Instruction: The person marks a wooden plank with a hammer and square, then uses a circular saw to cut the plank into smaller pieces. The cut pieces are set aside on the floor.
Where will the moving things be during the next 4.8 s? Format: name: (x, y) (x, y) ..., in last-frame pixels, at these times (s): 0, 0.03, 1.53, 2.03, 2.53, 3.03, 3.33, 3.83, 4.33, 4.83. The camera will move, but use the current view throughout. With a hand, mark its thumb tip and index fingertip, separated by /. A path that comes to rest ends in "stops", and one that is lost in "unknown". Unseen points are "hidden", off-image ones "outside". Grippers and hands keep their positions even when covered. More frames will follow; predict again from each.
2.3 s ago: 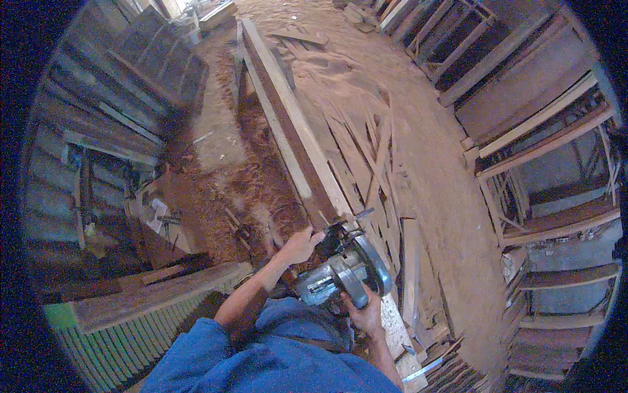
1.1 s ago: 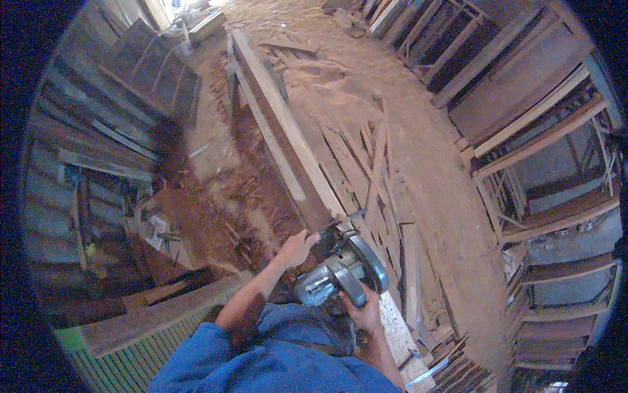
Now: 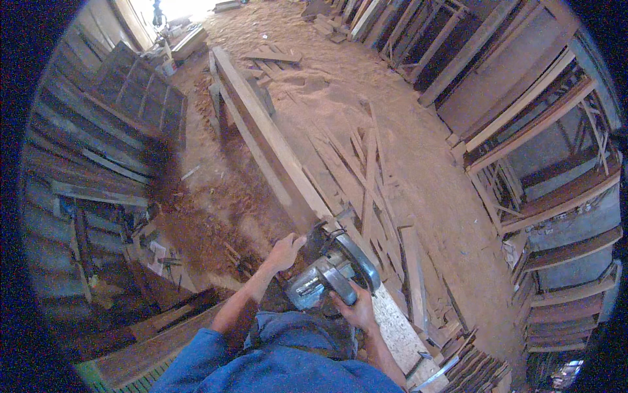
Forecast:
blue and silver circular saw with wooden guide fence: (332, 271) (332, 271) (328, 266) (327, 263) (326, 261) (320, 253) (319, 249) (325, 255) (329, 266) (330, 272)
left hand: (303, 237)/(296, 240) (303, 237)/(296, 240) (300, 237)/(296, 234) (297, 234)/(292, 230) (296, 235)/(295, 230) (294, 231)/(291, 226) (294, 223)/(294, 222) (301, 226)/(295, 224) (304, 236)/(296, 236) (303, 241)/(296, 240)
right hand: (333, 296)/(337, 285) (333, 296)/(337, 285) (330, 292)/(335, 282) (328, 290)/(336, 278) (327, 286)/(332, 275) (322, 280)/(327, 268) (318, 276)/(323, 263) (326, 280)/(329, 268) (331, 291)/(335, 280) (331, 298)/(336, 290)

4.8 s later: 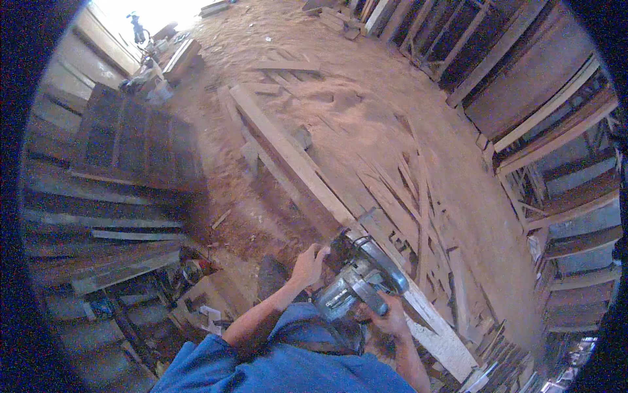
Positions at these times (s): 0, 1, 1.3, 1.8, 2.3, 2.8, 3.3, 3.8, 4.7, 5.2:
blue and silver circular saw with wooden guide fence: (359, 278) (357, 275) (356, 273) (356, 272) (355, 272) (353, 269) (353, 268) (352, 268) (347, 266) (344, 261)
left hand: (327, 248)/(318, 246) (324, 246)/(320, 245) (324, 244)/(320, 244) (323, 245)/(319, 241) (320, 242)/(317, 240) (315, 239)/(314, 237) (317, 246)/(317, 239) (315, 242)/(314, 236) (306, 231)/(308, 231) (303, 228)/(305, 228)
right hand: (363, 306)/(367, 297) (362, 300)/(366, 292) (359, 302)/(363, 294) (357, 301)/(363, 291) (356, 300)/(360, 291) (354, 301)/(360, 289) (353, 301)/(359, 288) (355, 301)/(360, 291) (351, 297)/(356, 286) (346, 290)/(352, 278)

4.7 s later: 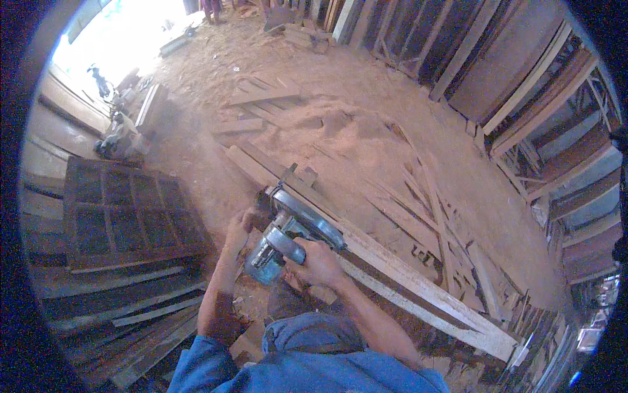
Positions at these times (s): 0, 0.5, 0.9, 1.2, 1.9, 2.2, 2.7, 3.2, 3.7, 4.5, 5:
blue and silver circular saw with wooden guide fence: (289, 235) (287, 231) (292, 232) (294, 234) (295, 240) (295, 240) (294, 237) (291, 238) (289, 236) (284, 235) (260, 222)
left hand: (251, 212)/(256, 214) (247, 210)/(253, 211) (252, 207)/(260, 212) (261, 216)/(259, 213) (260, 218)/(262, 224) (259, 218)/(261, 222) (257, 216)/(261, 220) (255, 216)/(258, 219) (251, 214)/(257, 218) (245, 211)/(252, 212) (219, 196)/(223, 198)
right hand: (288, 259)/(293, 248) (283, 253)/(288, 241) (286, 257)/(291, 246) (291, 258)/(297, 248) (294, 268)/(302, 257) (296, 267)/(301, 258) (292, 266)/(298, 258) (290, 266)/(297, 256) (290, 266)/(295, 257) (283, 262)/(285, 248) (262, 255)/(265, 233)

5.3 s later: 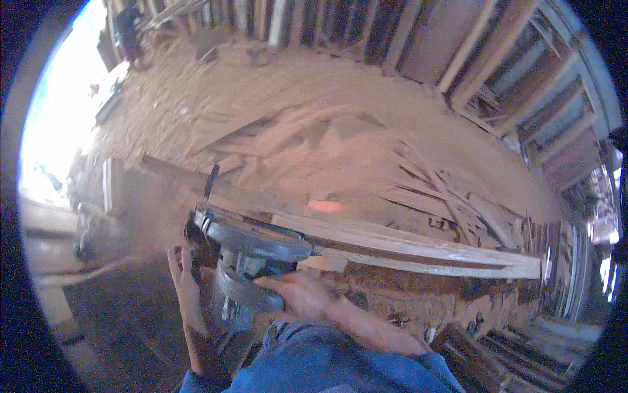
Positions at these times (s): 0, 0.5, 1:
blue and silver circular saw with wooden guide fence: (247, 263) (452, 308) (515, 337)
left hand: (185, 250)/(183, 245) (426, 283)/(410, 269) (522, 309)/(518, 294)
right hand: (270, 315)/(259, 279) (455, 349)/(465, 323) (499, 363)/(501, 357)

